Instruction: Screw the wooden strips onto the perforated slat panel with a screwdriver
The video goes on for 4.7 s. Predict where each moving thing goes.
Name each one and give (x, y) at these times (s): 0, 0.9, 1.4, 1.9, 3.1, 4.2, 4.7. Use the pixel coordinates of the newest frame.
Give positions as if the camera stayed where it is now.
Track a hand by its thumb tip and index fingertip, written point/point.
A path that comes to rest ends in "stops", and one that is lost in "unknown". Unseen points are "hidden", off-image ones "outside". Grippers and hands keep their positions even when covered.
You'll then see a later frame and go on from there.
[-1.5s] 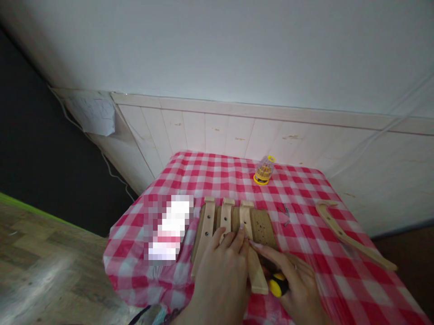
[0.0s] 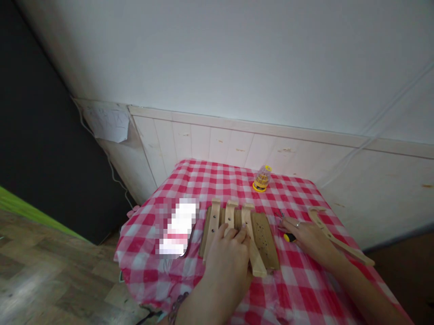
yellow and black screwdriver: (290, 237) (265, 217) (261, 217) (263, 218) (266, 217) (263, 218) (262, 218)
left hand: (248, 259)/(252, 238) (248, 261)/(250, 236) (245, 263)/(250, 240) (244, 260)/(249, 238) (242, 259)/(250, 241) (240, 254)/(251, 235) (240, 252)/(249, 232)
right hand: (295, 228)/(277, 226) (248, 215)/(250, 219) (243, 214)/(245, 219) (245, 217)/(249, 222) (247, 216)/(252, 221) (246, 218)/(250, 222) (244, 219)/(250, 223)

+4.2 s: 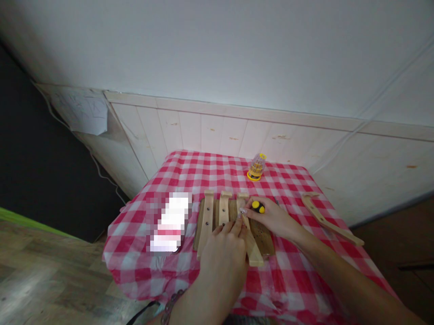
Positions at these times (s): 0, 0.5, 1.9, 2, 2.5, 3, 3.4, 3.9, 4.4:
yellow and black screwdriver: (258, 207) (257, 207) (284, 179) (278, 171) (272, 181) (258, 189) (256, 190) (252, 193) (252, 193)
right hand: (241, 208)/(245, 212) (239, 209)/(245, 213) (297, 158)/(268, 165) (291, 151)/(267, 154) (290, 169)/(267, 170) (271, 173)/(253, 184) (267, 176)/(249, 185) (261, 181)/(252, 184) (260, 179)/(238, 182)

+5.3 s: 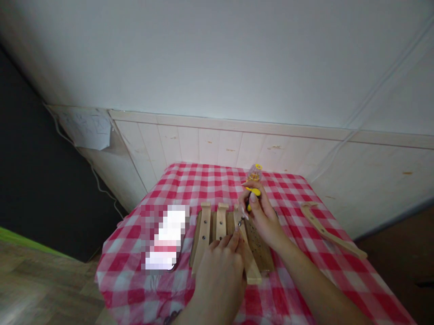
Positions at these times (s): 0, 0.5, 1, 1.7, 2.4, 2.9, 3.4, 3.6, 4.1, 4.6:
right hand: (249, 192)/(243, 191) (255, 189)/(239, 195) (252, 193)/(245, 194) (252, 192)/(243, 194) (250, 190)/(242, 195) (253, 189)/(243, 195) (253, 193)/(240, 202) (250, 196)/(242, 200) (253, 191)/(236, 196) (251, 196)/(243, 197)

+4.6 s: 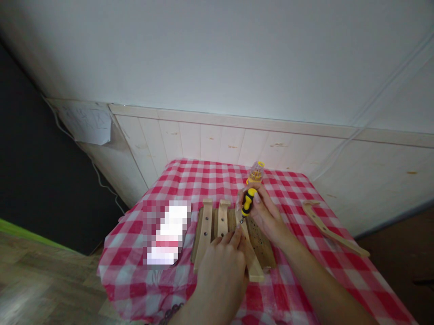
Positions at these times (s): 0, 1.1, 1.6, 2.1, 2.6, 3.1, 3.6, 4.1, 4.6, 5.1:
right hand: (254, 193)/(245, 194) (255, 194)/(248, 194) (261, 189)/(240, 196) (255, 194)/(246, 193) (261, 191)/(245, 191) (257, 193)/(248, 193) (261, 185)/(246, 191) (256, 193)/(250, 192) (258, 185)/(242, 189) (253, 195)/(249, 192)

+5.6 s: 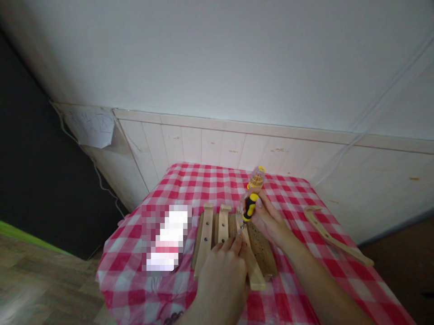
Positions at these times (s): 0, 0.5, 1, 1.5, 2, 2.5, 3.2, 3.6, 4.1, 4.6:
right hand: (256, 198)/(246, 201) (262, 192)/(245, 199) (256, 198)/(247, 198) (256, 197)/(246, 199) (262, 190)/(243, 196) (260, 193)/(246, 201) (259, 196)/(248, 199) (258, 194)/(247, 199) (257, 197)/(251, 194) (259, 193)/(248, 200)

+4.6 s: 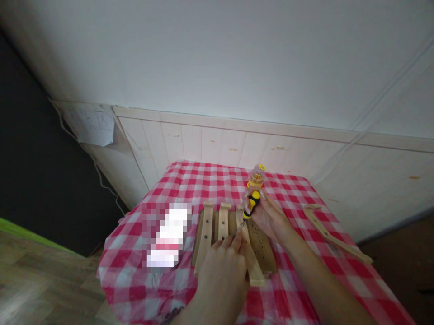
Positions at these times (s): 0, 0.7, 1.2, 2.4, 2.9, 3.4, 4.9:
left hand: (235, 265)/(244, 238) (237, 265)/(245, 245) (236, 266)/(245, 243) (237, 264)/(246, 239) (234, 267)/(245, 239) (234, 267)/(246, 246) (239, 265)/(246, 244)

